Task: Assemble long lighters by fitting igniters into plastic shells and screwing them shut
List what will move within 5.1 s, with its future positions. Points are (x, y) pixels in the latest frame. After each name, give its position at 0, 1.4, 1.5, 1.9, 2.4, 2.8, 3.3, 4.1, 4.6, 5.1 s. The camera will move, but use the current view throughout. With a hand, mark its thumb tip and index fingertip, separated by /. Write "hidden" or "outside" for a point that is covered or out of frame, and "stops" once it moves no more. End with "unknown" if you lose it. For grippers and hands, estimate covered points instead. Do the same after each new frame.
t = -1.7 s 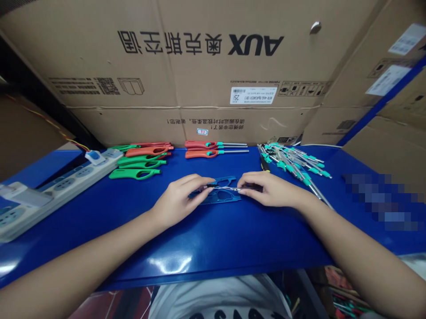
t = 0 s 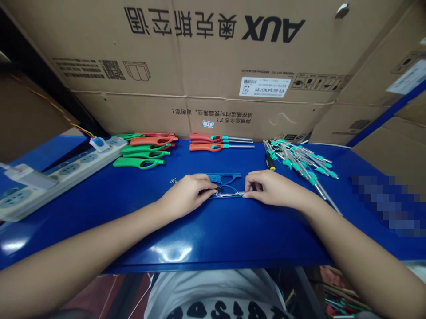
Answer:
metal igniter tube with white wires: (240, 194) (231, 196) (231, 196) (232, 197) (231, 197) (232, 197) (233, 197) (233, 197) (234, 200) (235, 200)
left hand: (215, 191)/(221, 190) (212, 202)/(213, 193) (211, 200)/(214, 192) (213, 200)/(225, 191) (214, 201)/(220, 196) (214, 202)/(226, 201) (214, 201)/(227, 200) (209, 204)/(226, 200) (212, 205)/(229, 202) (215, 205)/(230, 205)
right hand: (245, 196)/(249, 195) (235, 206)/(235, 202) (235, 205)/(236, 202) (235, 199)/(230, 196) (237, 200)/(229, 196) (236, 196)/(232, 195) (235, 195)/(233, 198) (235, 193)/(232, 197) (238, 197)/(234, 200) (239, 199)/(237, 202)

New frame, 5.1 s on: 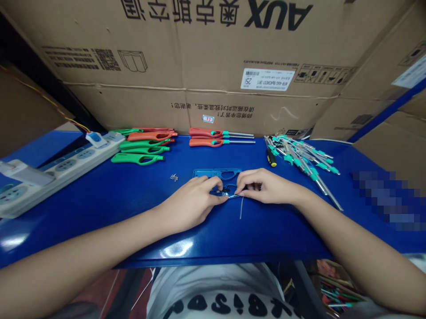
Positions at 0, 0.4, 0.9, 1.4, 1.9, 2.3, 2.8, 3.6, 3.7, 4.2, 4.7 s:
metal igniter tube with white wires: (236, 196) (235, 197) (235, 196) (245, 193) (261, 191) stops
teal plastic trigger: hidden hidden hidden hidden hidden hidden (260, 163) (245, 175) (239, 184) (234, 188) (230, 188)
left hand: (216, 201)/(231, 200) (215, 202)/(231, 201) (216, 200)/(231, 201) (216, 198)/(231, 199) (215, 197)/(228, 196) (214, 197)/(229, 194) (213, 196)/(227, 188) stops
right hand: (240, 194)/(237, 198) (236, 193)/(236, 196) (238, 193)/(240, 198) (238, 184)/(239, 188) (289, 150)/(288, 148) (289, 161)/(288, 158) (257, 167)/(261, 165) (252, 179)/(253, 180) (247, 186)/(247, 188) (243, 189)/(242, 193) (237, 190)/(237, 193)

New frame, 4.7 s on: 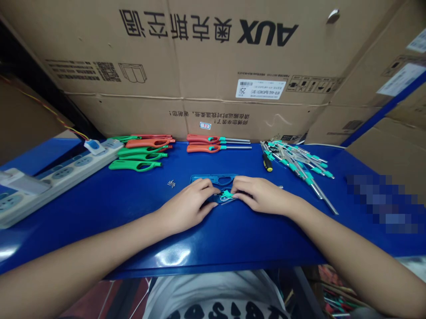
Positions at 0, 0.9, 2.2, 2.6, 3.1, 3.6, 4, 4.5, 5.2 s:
metal igniter tube with white wires: (231, 199) (231, 199) (230, 201) (231, 199) (232, 199) (250, 190) (255, 191) stops
left hand: (216, 203)/(222, 195) (215, 205)/(220, 192) (220, 199)/(220, 196) (217, 197)/(219, 199) (219, 200)/(223, 193) (217, 197)/(225, 188) (217, 205)/(228, 197) (215, 201)/(226, 198) (223, 195)/(227, 179)
right hand: (234, 195)/(234, 198) (231, 201)/(231, 200) (232, 201)/(222, 191) (231, 201)/(223, 191) (233, 202)/(224, 191) (240, 193)/(230, 186) (280, 157)/(278, 155) (275, 160)/(276, 157) (250, 167)/(241, 161)

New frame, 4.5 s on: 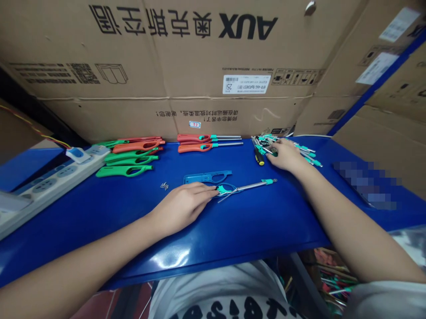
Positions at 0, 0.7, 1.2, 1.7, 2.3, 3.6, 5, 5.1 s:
small silver metal lever: hidden (234, 147) (206, 177) (209, 185) (213, 195) (220, 189) (210, 192) (210, 192)
left hand: (210, 200)/(221, 195) (216, 192)/(220, 176) (214, 190)/(216, 187) (213, 196)/(213, 196) (221, 196)/(224, 199) (222, 201)/(222, 196) (216, 195)/(215, 192) (216, 196)/(216, 191)
right hand: (267, 154)/(267, 150) (241, 162)/(232, 157) (225, 199)/(205, 187) (227, 204)/(206, 190) (229, 206)/(211, 185) (228, 187)/(218, 182) (223, 190)/(225, 192) (223, 189)/(225, 191)

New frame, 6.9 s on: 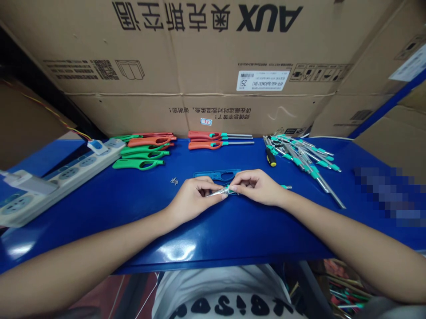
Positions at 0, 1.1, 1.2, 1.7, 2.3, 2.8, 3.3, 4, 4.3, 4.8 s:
left hand: (227, 195)/(228, 191) (228, 194)/(229, 192) (228, 194)/(227, 191) (227, 194)/(225, 192) (227, 193)/(225, 191) (228, 192)/(228, 191) (219, 197)/(217, 193) stops
right hand: (229, 189)/(231, 191) (226, 192)/(234, 190) (227, 189)/(235, 188) (225, 186)/(231, 188) (228, 183)/(232, 187) (227, 186)/(232, 189) (233, 173)/(231, 172) (231, 188)/(224, 187) (234, 200)/(221, 198) (236, 201)/(222, 199)

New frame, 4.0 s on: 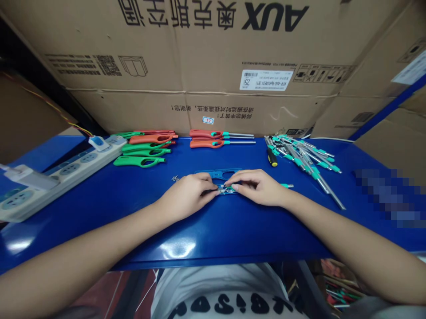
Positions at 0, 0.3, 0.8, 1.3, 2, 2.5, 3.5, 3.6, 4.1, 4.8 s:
metal igniter tube with white wires: (285, 186) (285, 186) (285, 186) (285, 186) (247, 188) (240, 191) stops
left hand: (218, 193)/(220, 193) (219, 192)/(220, 192) (219, 193)/(218, 193) (217, 192)/(220, 192) (221, 196)/(227, 189) (221, 201)/(235, 196) (221, 198)/(232, 196) (221, 197)/(233, 195) (223, 199)/(233, 197) (222, 196)/(225, 191)
right hand: (233, 187)/(225, 186) (235, 198)/(222, 196) (237, 199)/(223, 198) (236, 189)/(224, 188) (240, 190)/(238, 188) (239, 190)/(238, 191) (241, 189)/(238, 190) stops

